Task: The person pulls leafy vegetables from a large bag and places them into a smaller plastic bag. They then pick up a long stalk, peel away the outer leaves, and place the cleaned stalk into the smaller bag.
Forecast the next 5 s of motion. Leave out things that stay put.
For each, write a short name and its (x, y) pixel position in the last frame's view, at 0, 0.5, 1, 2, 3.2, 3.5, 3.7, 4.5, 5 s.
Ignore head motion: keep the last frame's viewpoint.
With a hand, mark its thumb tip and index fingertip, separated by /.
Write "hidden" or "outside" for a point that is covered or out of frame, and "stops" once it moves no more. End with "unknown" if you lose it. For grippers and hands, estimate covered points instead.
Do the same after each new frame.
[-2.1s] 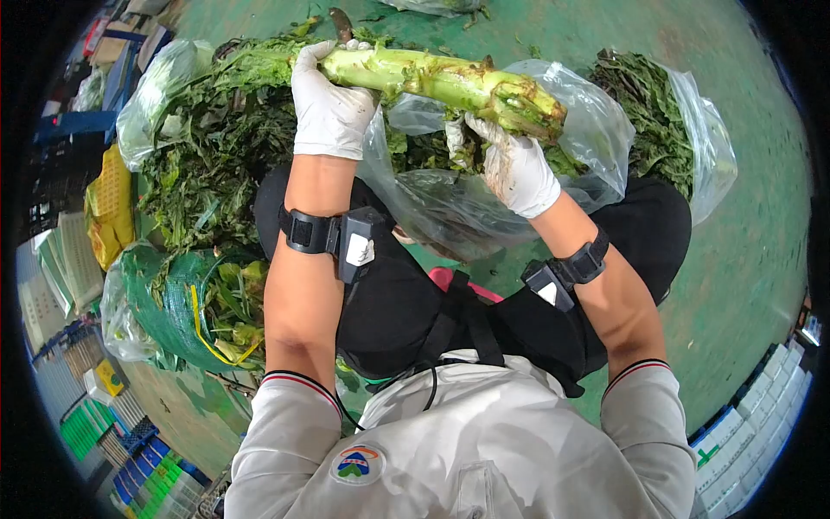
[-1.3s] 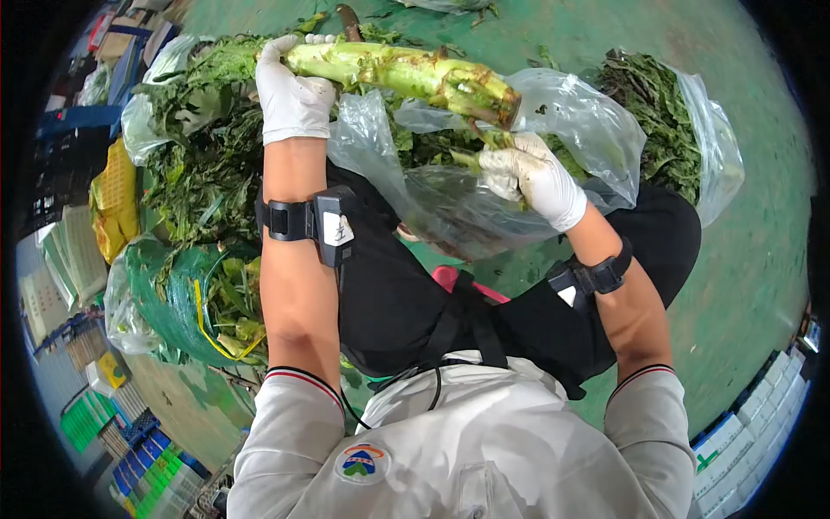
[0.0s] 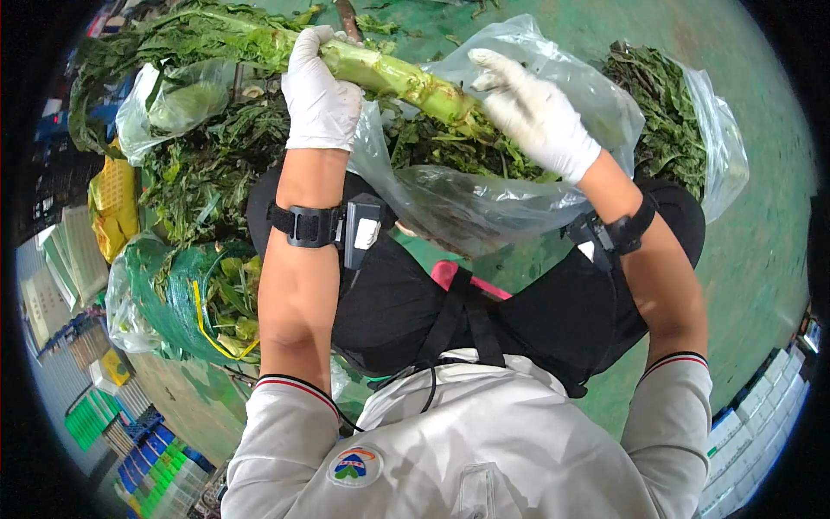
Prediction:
pale green celtuce stalk with leafy top: (357, 64) (362, 65) (360, 66) (353, 66) (364, 79) (362, 83) (363, 84) (359, 83) (366, 89)
left hand: (321, 30)/(329, 33) (326, 31)/(335, 37) (314, 33)/(323, 35) (285, 39)/(309, 33) (314, 37)/(344, 35) (313, 40)/(344, 35) (316, 39)/(348, 33) (306, 39)/(341, 33) (317, 40)/(349, 39)
right hand: (488, 105)/(485, 60) (473, 115)/(485, 71) (494, 98)/(513, 116) (527, 97)/(467, 87) (489, 168)/(486, 146) (485, 179)/(475, 156) (487, 168)/(479, 148) (489, 167)/(477, 140) (488, 174)/(477, 159)

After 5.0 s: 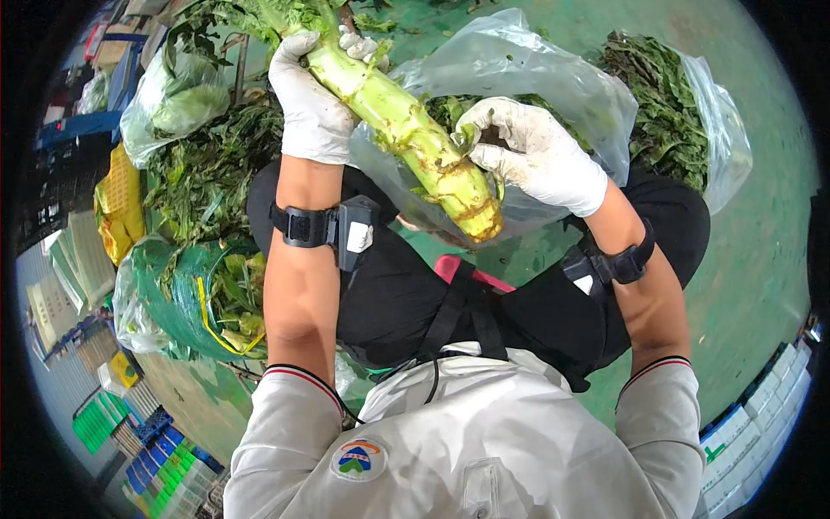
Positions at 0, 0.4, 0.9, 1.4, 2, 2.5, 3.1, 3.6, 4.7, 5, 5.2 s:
pale green celtuce stalk with leafy top: (354, 82) (347, 79) (321, 65) (346, 60) (377, 63) (391, 68) (373, 58) (418, 62) (389, 86) (397, 92) (395, 89)
left hand: (305, 38)/(336, 36) (291, 36)/(324, 32) (259, 39)/(286, 32) (320, 28)/(324, 31) (360, 26)/(366, 30) (380, 32)/(361, 45) (340, 23)/(337, 40) (397, 27)/(402, 37) (372, 50)/(377, 53) (369, 57)/(390, 52) (360, 56)/(389, 43)
right hand: (474, 157)/(463, 143) (487, 149)/(472, 138) (516, 137)/(503, 125) (483, 120)/(473, 89) (461, 126)/(458, 109) (460, 127)/(462, 117) (511, 123)/(508, 106) (470, 86)/(474, 38) (486, 106)/(472, 78) (459, 125)/(442, 106) (472, 126)/(459, 122)

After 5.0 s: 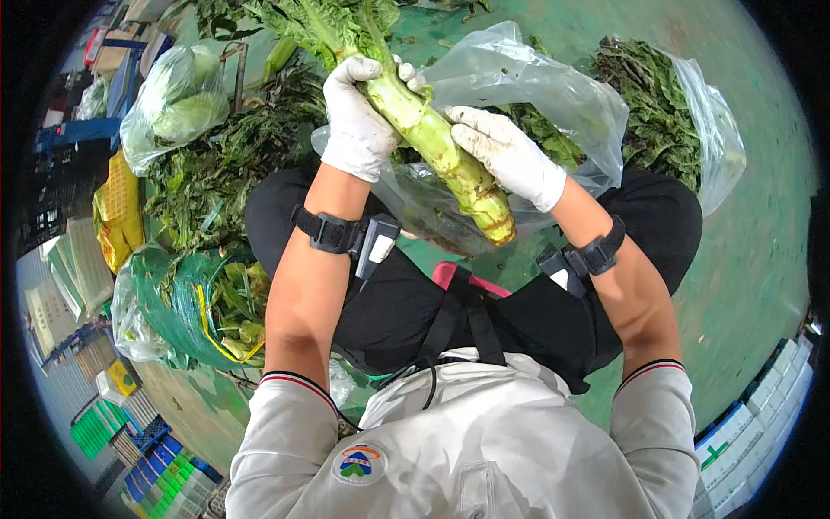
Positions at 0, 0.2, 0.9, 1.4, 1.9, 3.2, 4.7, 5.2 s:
pale green celtuce stalk with leafy top: (396, 101) (393, 98) (392, 100) (419, 106) (363, 92) (319, 81) (399, 59) (727, 19)
left hand: (368, 68)/(388, 63) (359, 66)/(387, 54) (365, 68)/(401, 60) (395, 65)/(447, 60) (328, 55)/(368, 44) (288, 66)/(320, 51) (394, 48)/(427, 20) outside
right hand: (455, 132)/(438, 115) (468, 133)/(455, 130) (482, 134)/(470, 106) (464, 138)/(456, 122) (479, 186)/(465, 161) (494, 182)/(487, 171) (485, 104)/(493, 111) (713, 128)/(738, 94)

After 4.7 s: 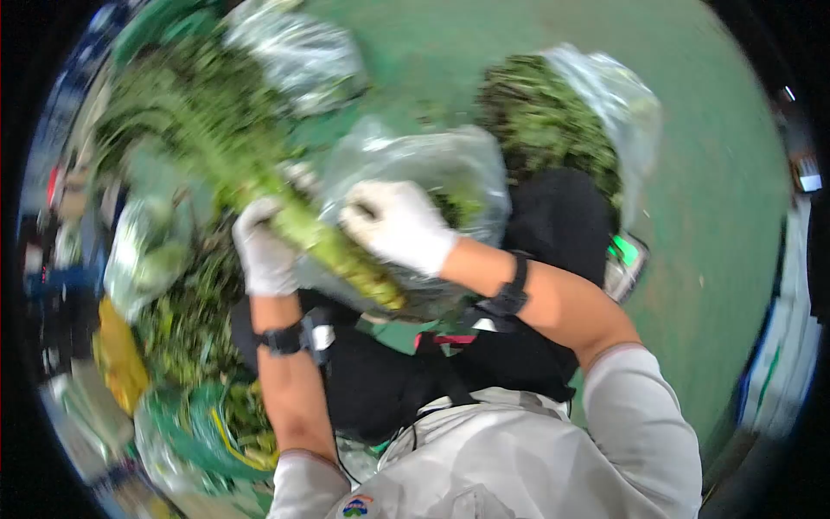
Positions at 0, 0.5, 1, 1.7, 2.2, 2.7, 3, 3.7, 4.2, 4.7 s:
pale green celtuce stalk with leafy top: (279, 208) (454, 28) (584, 104) (591, 120) (624, 100) hidden hidden hidden hidden hidden
clear plastic bag of celtuce stalks: (577, 130) (577, 130) (577, 130) (595, 135) (620, 135) (616, 148) (622, 152) (605, 131) (585, 133) (562, 111)
left hand: (271, 203)/(288, 167) (363, 56)/(342, 22) (513, 52)/(572, 24) (569, 111)/(573, 95) (626, 94)/(615, 72) (622, 104)/(654, 99) (661, 123)/(683, 114) (605, 99)/(603, 96) (544, 22)/(531, 20) outside
right hand: (346, 215)/(359, 214) (517, 129)/(536, 73) (622, 175)/(616, 149) (655, 194)/(650, 196) (679, 80)/(675, 81) (637, 132)/(635, 136) (635, 148)/(638, 148) (656, 187)/(642, 193) (636, 186)/(637, 197) (606, 149)/(621, 169)

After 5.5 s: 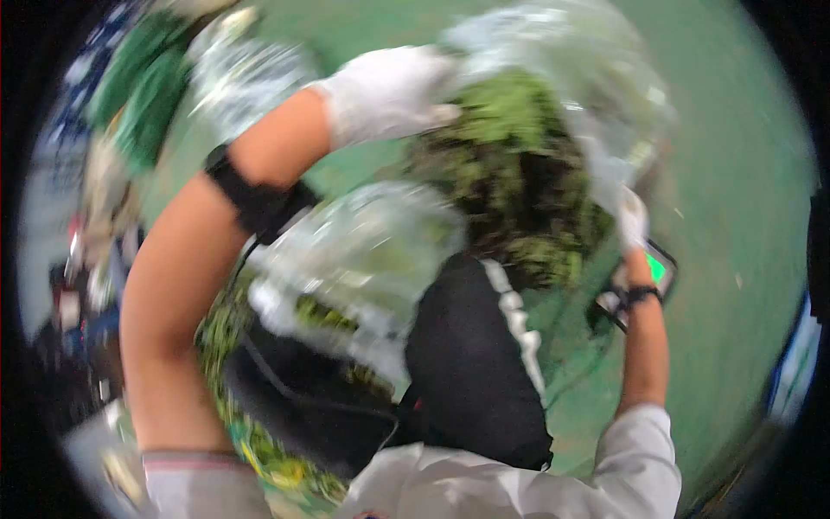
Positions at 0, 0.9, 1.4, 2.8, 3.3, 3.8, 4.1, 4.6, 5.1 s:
leafy celtuce stalk with brown scars: hidden hidden hidden (247, 287) (225, 301) (224, 310) (219, 299) (210, 302) (224, 284)
clear plastic bag of leaf trimmings: (353, 285) (383, 272) (348, 302) (357, 309) stops
clear plastic bag of celtuce stalks: (551, 130) (542, 93) stops
left hand: (443, 107)/(438, 70) (294, 286)/(303, 289) (269, 287)/(268, 294) (248, 380)/(246, 343) (203, 290)/(208, 280) (207, 289)/(208, 274) (205, 277)/(213, 268) (192, 281)/(197, 277) (192, 274)/(198, 267)
right hand: (625, 191)/(621, 185) (332, 358)/(314, 320) (371, 402)/(364, 399) (292, 331)/(296, 288) (334, 337)/(312, 318) (302, 365)/(265, 309) (310, 322)/(286, 288) (305, 330)/(311, 331) (356, 346)/(345, 337)

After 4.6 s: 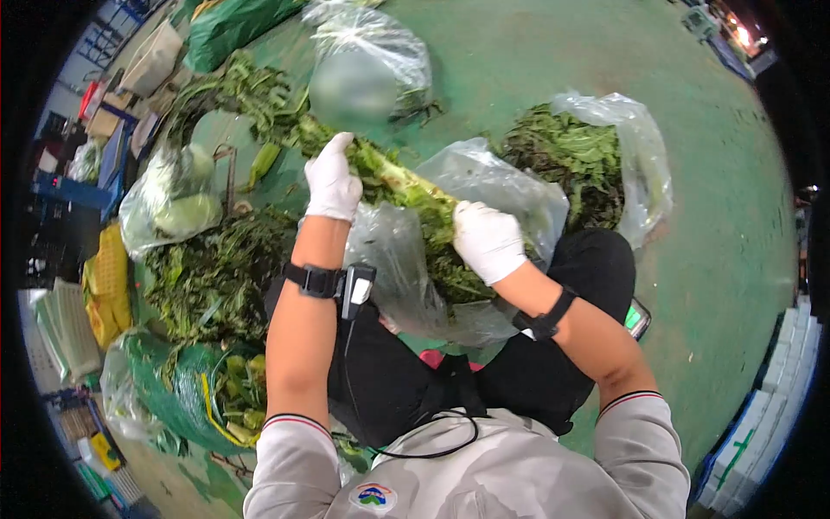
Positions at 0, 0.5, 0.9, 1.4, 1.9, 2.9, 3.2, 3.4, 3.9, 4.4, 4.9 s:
leafy celtuce stalk with brown scars: (363, 158) (362, 160) (362, 160) (342, 161) (386, 173) (397, 163) (398, 163) (390, 157) (380, 156) (374, 157) (361, 155)
left hand: (348, 133)/(337, 138) (340, 130)/(343, 130) (342, 132)/(348, 131) (314, 129)/(318, 129) (361, 127)/(366, 129) (372, 120)/(392, 120) (368, 117)/(386, 117) (355, 113)/(373, 112) (338, 112)/(359, 108) (333, 111)/(352, 109) (324, 110)/(335, 110)
right hand: (469, 217)/(472, 220) (495, 250)/(501, 234) (503, 252)/(508, 236) (480, 271)/(495, 215) (448, 228)/(435, 212) (441, 205)/(424, 209) (447, 207)/(427, 229) (461, 206)/(431, 231) (475, 193)/(423, 214) (465, 207)/(459, 219) (468, 214)/(480, 235)

